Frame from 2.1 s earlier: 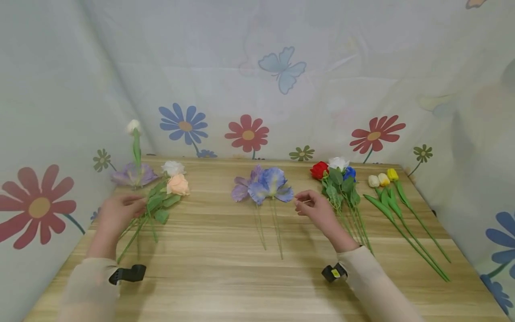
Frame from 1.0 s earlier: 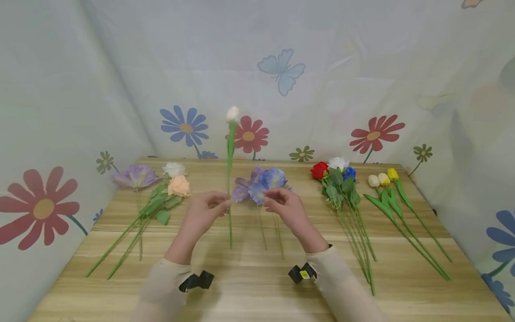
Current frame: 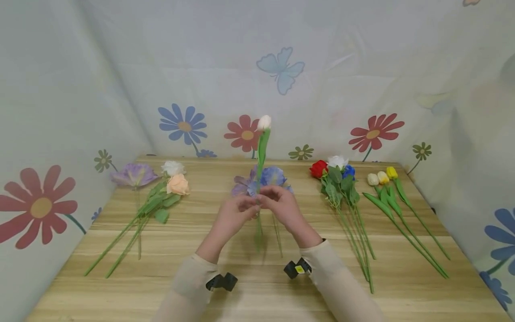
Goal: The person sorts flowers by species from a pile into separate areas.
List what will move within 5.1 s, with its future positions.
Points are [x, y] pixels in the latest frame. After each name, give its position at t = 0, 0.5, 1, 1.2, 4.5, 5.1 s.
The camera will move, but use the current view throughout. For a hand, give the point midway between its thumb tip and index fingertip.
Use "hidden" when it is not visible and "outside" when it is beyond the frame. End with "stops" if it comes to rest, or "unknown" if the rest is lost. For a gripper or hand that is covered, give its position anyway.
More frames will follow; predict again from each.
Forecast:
pale pink tulip: [262, 159] [286, 160] [324, 162] [344, 165] [403, 200] [400, 196]
peach rose: [159, 205] [159, 205] [159, 205] [159, 205] [150, 170] [184, 153]
left hand: [254, 204] [237, 205] [194, 205] [168, 202] [131, 200] [168, 189]
right hand: [253, 193] [278, 189] [318, 191] [340, 193] [401, 206] [354, 189]

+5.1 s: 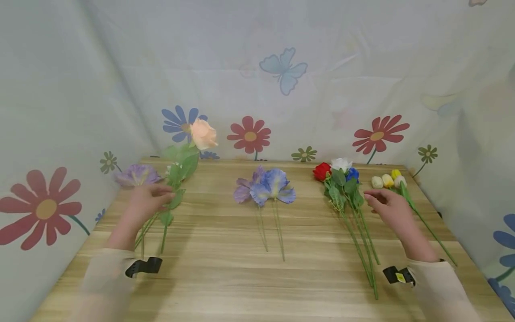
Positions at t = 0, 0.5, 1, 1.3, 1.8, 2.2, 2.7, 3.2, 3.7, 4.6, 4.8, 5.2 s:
peach rose: [185, 164] [209, 161] [239, 157] [256, 156] [264, 158] [269, 160] [303, 169] [320, 185] [332, 199] [331, 208] stops
purple flower: [138, 178] [138, 178] [138, 178] [138, 178] [138, 178] [138, 178] [138, 178] [138, 178] [138, 178] [138, 181] [139, 180] [141, 161]
left hand: [171, 191] [200, 190] [229, 188] [247, 188] [255, 190] [259, 190] [212, 190] [169, 201] [141, 214] [141, 220] [140, 220] [131, 206]
right hand: [357, 193] [315, 191] [273, 197] [255, 203] [254, 206] [262, 205] [297, 213] [316, 225] [335, 240] [337, 247] stops

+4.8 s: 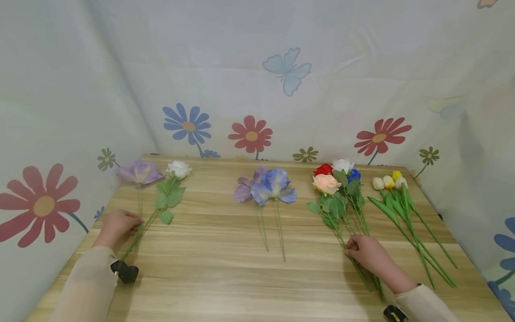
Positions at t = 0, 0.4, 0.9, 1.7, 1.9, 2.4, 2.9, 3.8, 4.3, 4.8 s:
purple flower: [140, 178] [141, 159] [139, 149] [161, 142] [174, 140] [215, 133] [249, 134] [265, 141] [271, 154] [270, 170]
left hand: [139, 219] [131, 204] [129, 198] [156, 195] [170, 195] [211, 192] [243, 195] [257, 204] [234, 207] [202, 207]
right hand: [339, 248] [339, 248] [341, 245] [338, 208] [324, 205] [282, 200] [255, 192] [256, 194] [267, 204] [270, 216]

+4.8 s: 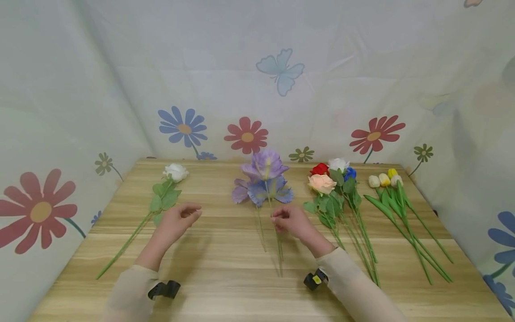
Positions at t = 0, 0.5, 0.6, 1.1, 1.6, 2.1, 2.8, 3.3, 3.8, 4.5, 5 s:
purple flower: [266, 171] [265, 180] stops
white rose: [163, 195] [163, 195] [163, 195] [163, 195] [163, 195] [162, 193] [163, 175] [188, 162] [223, 160] [255, 156] [264, 157]
left hand: [198, 209] [156, 211] [147, 212] [135, 222] [139, 225] [141, 221] [152, 210] [182, 203] [215, 202] [247, 200] [250, 199]
right hand: [267, 217] [267, 224] [267, 225] [266, 226] [266, 227] [266, 225] [280, 210] [274, 206] [251, 206] [243, 194] [259, 196]

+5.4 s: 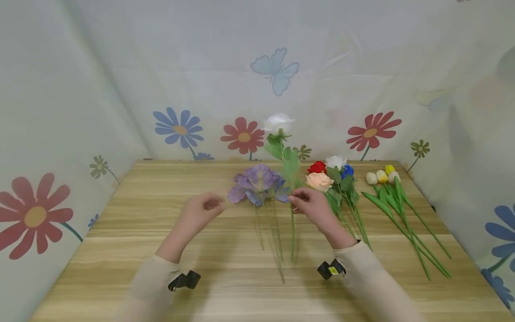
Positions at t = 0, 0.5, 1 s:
white rose: [287, 161] [320, 176] [342, 191]
left hand: [220, 201] [181, 208] [146, 212]
right hand: [284, 196] [319, 209] [343, 219]

